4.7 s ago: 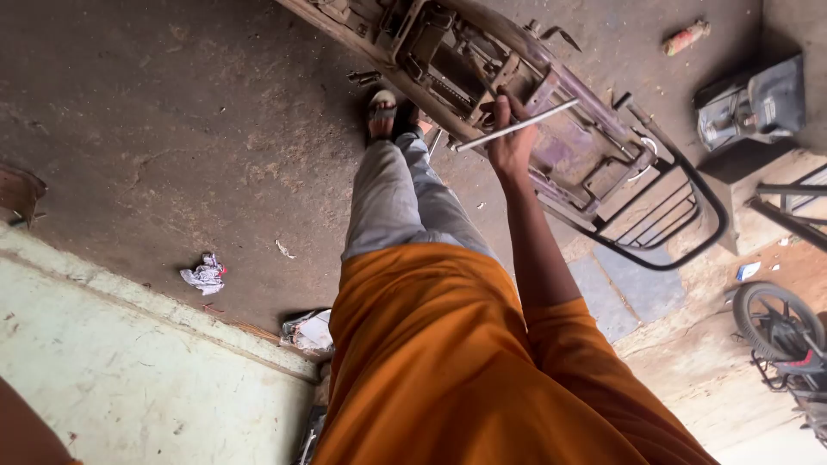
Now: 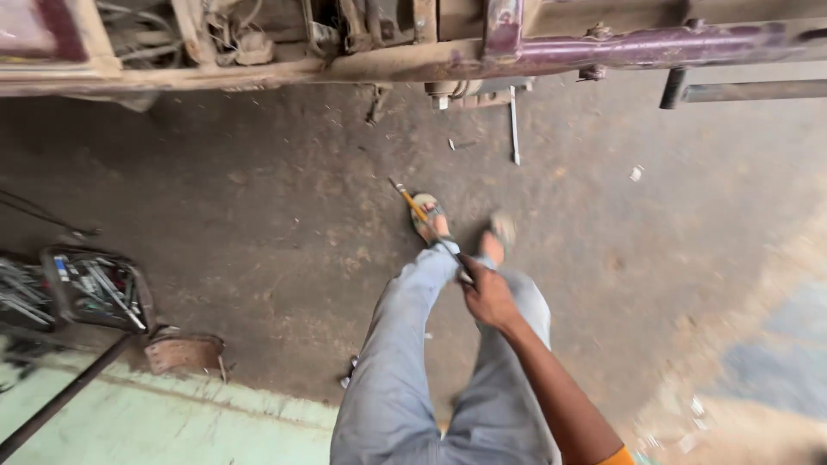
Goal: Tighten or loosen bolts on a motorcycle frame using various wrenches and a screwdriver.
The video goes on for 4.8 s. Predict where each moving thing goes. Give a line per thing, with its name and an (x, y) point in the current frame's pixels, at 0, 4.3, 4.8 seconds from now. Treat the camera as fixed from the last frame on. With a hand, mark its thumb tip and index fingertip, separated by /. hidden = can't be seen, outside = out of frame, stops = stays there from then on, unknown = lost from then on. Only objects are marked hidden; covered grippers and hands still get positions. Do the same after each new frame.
silver T-handle socket wrench: (514, 127) (690, 368) (739, 307)
right hand: (461, 283)/(457, 274) (660, 444)/(679, 424) (762, 420)/(766, 392)

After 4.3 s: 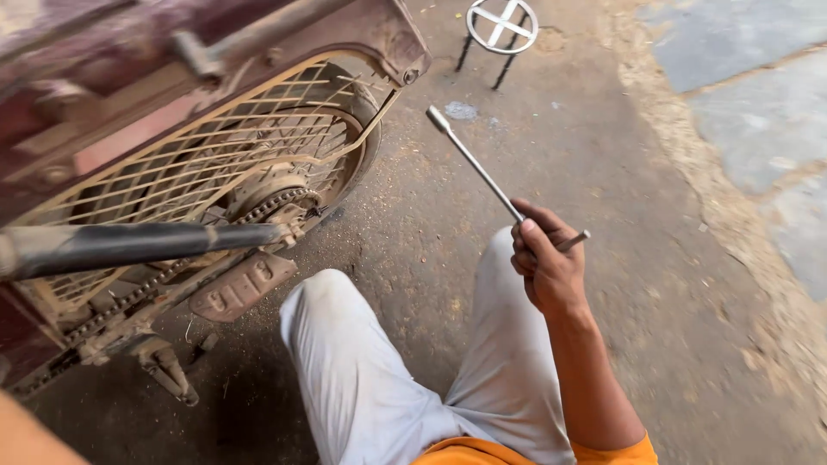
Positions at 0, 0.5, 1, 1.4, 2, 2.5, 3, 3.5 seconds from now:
silver T-handle socket wrench: (491, 185) (495, 121) (497, 122) (499, 129) (491, 131) (483, 141) (485, 138) (487, 127)
right hand: (526, 224)/(515, 204) (542, 145)/(520, 138) (542, 145)/(510, 140) (535, 155)/(506, 153) (530, 158)/(503, 159) (521, 170)/(497, 170) (521, 167)/(501, 168) (527, 165)/(514, 139)

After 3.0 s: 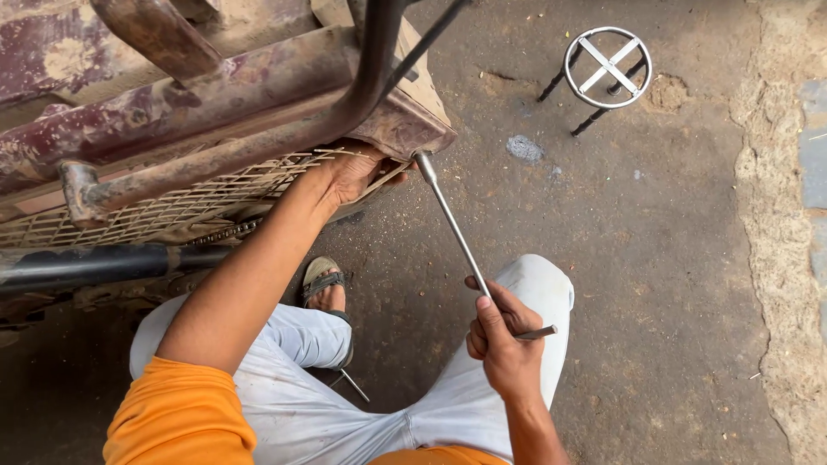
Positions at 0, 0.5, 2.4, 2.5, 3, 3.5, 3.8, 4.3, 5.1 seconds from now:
silver T-handle socket wrench: (463, 243) (463, 238) (647, 442) (666, 445) (759, 242) (729, 204) (709, 176) outside (237, 334)
left hand: (401, 144)/(409, 149) (399, 143)/(407, 148) outside (518, 54)/(549, 101) (385, 305)/(414, 319) (89, 459)/(146, 434) outside (139, 365)/(171, 342) (225, 317)/(242, 291)
right hand: (484, 299)/(467, 284) (487, 304)/(487, 266) (645, 459)/outside (692, 451)/(676, 441) (799, 257)/(790, 256) (780, 296)/(760, 317) (736, 182)/(721, 188) outside/(247, 5) (160, 248)/(168, 243)

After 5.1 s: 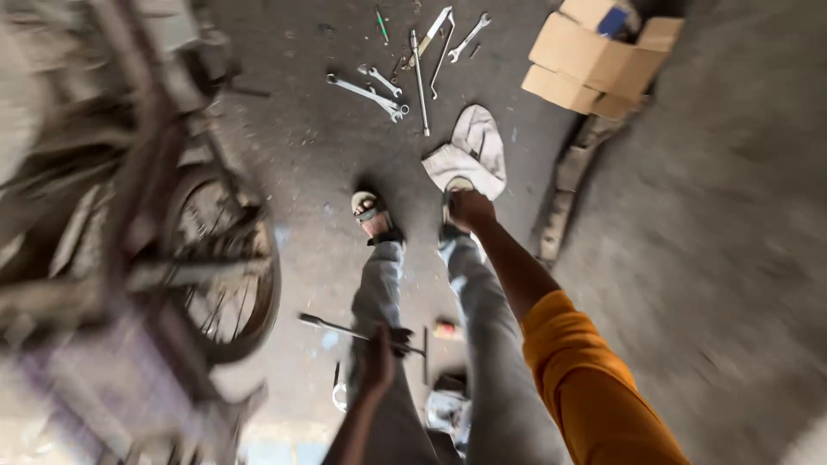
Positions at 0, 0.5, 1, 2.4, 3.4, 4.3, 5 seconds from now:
silver T-handle socket wrench: (359, 335) (372, 301) (375, 351) outside outside (423, 441) (462, 408)
left hand: (379, 322)/(406, 332) (420, 298)/(440, 318) (405, 342)/(431, 334) outside outside outside (360, 415)/(364, 405)
right hand: (449, 204)/(452, 205) (477, 65)/(488, 72) (467, 351)/(465, 339) outside outside outside (453, 451)/(458, 450)

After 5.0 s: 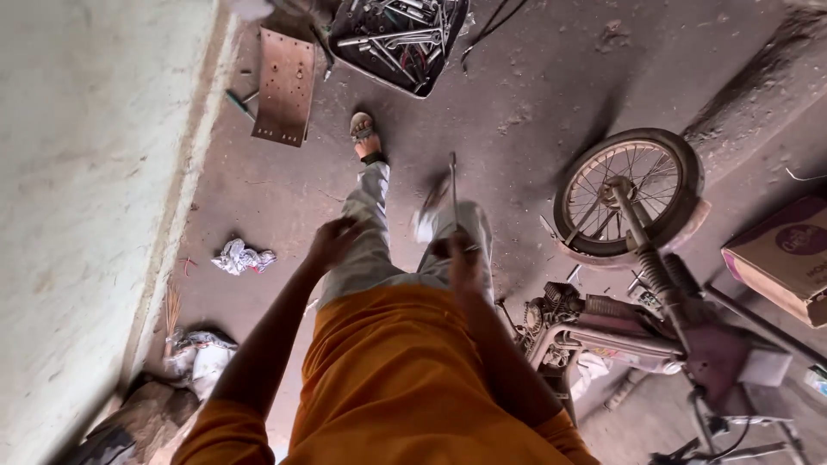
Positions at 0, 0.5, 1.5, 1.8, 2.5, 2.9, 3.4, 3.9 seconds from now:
silver T-handle socket wrench: (455, 200) (285, 173) (320, 190) (323, 188) (202, 171) (117, 57) (301, 208) (387, 307)
open-end spanner with yellow band: hidden hidden hidden hidden (347, 209) (322, 278) (293, 360) (265, 438)
left hand: (361, 224)/(360, 220) (295, 177)/(303, 189) (335, 181)/(349, 202) (339, 179)/(354, 200) (227, 160)/(235, 177) (145, 74)/(146, 102) (294, 226)/(272, 219) (379, 328)/(360, 317)
right hand: (453, 236)/(454, 239) (364, 203)/(366, 198) outside/(382, 2) unknown

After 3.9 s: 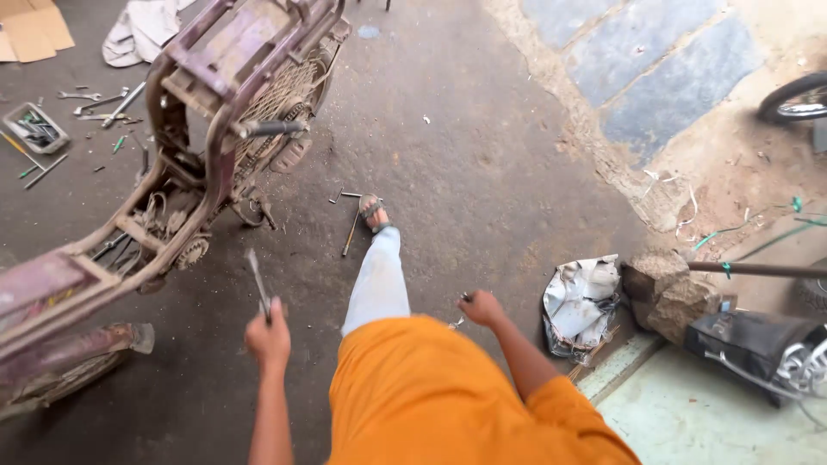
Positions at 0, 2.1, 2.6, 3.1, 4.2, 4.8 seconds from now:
silver T-handle socket wrench: (261, 291) hidden hidden outside (404, 58) (418, 99)
open-end spanner with yellow band: (467, 298) (421, 134) hidden hidden (397, 92) (394, 70)
right hand: (459, 300)/(467, 298) (427, 136)/(423, 139) (452, 174)/(450, 179) unknown

